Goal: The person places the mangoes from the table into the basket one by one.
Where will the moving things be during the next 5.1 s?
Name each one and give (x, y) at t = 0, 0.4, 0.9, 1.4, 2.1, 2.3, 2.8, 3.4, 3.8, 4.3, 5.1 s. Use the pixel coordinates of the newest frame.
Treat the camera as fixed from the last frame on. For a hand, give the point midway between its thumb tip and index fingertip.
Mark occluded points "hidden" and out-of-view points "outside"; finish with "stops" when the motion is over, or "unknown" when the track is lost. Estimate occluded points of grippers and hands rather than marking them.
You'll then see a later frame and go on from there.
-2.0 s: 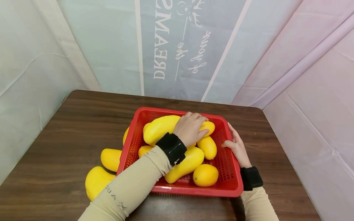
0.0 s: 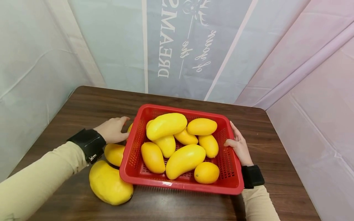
medium golden oval mango: (131, 130) (130, 129) (130, 128) (127, 124) (123, 117) (123, 115) (134, 116) (152, 144) (153, 157) (154, 162) (150, 166)
left hand: (132, 128) (135, 129) (137, 129) (139, 128) (127, 113) (127, 111) (139, 114) (158, 146) (160, 160) (161, 164) (152, 153)

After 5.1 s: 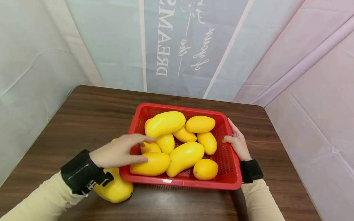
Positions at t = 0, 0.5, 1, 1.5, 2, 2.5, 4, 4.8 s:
medium golden oval mango: (119, 151) (119, 151) (117, 153) (117, 152) (118, 152) (117, 153) (110, 141) (133, 129)
left hand: (152, 151) (124, 145) (126, 157) (126, 158) (127, 157) (126, 157) (113, 144) (135, 132)

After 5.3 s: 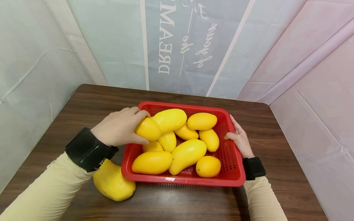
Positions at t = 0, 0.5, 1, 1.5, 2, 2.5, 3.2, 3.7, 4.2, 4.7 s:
medium golden oval mango: (147, 128) (164, 129) (184, 131) (193, 132) (195, 129) (193, 127) (192, 128) (193, 132) stops
left hand: (151, 132) (167, 131) (186, 133) (196, 133) (199, 131) (198, 129) (198, 129) (197, 132) (196, 134) (194, 136)

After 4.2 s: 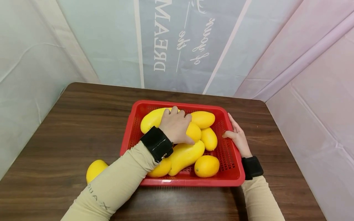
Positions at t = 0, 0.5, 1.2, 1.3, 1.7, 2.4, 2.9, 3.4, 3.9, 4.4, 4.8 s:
medium golden oval mango: (191, 132) (191, 132) (190, 132) (190, 132) (189, 133) (182, 135) stops
large wide yellow mango: (97, 171) (97, 171) (97, 171) (97, 171) (97, 171) (97, 171) (97, 171) (97, 171) (97, 171) (110, 187) (110, 190)
left hand: (194, 133) (193, 135) (196, 132) (196, 132) (198, 132) (189, 130) (167, 133) (137, 142) (116, 157) (117, 183) (118, 198)

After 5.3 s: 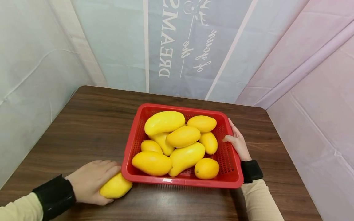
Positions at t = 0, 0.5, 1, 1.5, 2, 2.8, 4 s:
large wide yellow mango: (113, 183) (109, 170) (104, 153) (128, 148) (149, 144) (162, 141) (160, 140)
left hand: (121, 188) (117, 174) (111, 157) (135, 151) (156, 148) (171, 149) (167, 144)

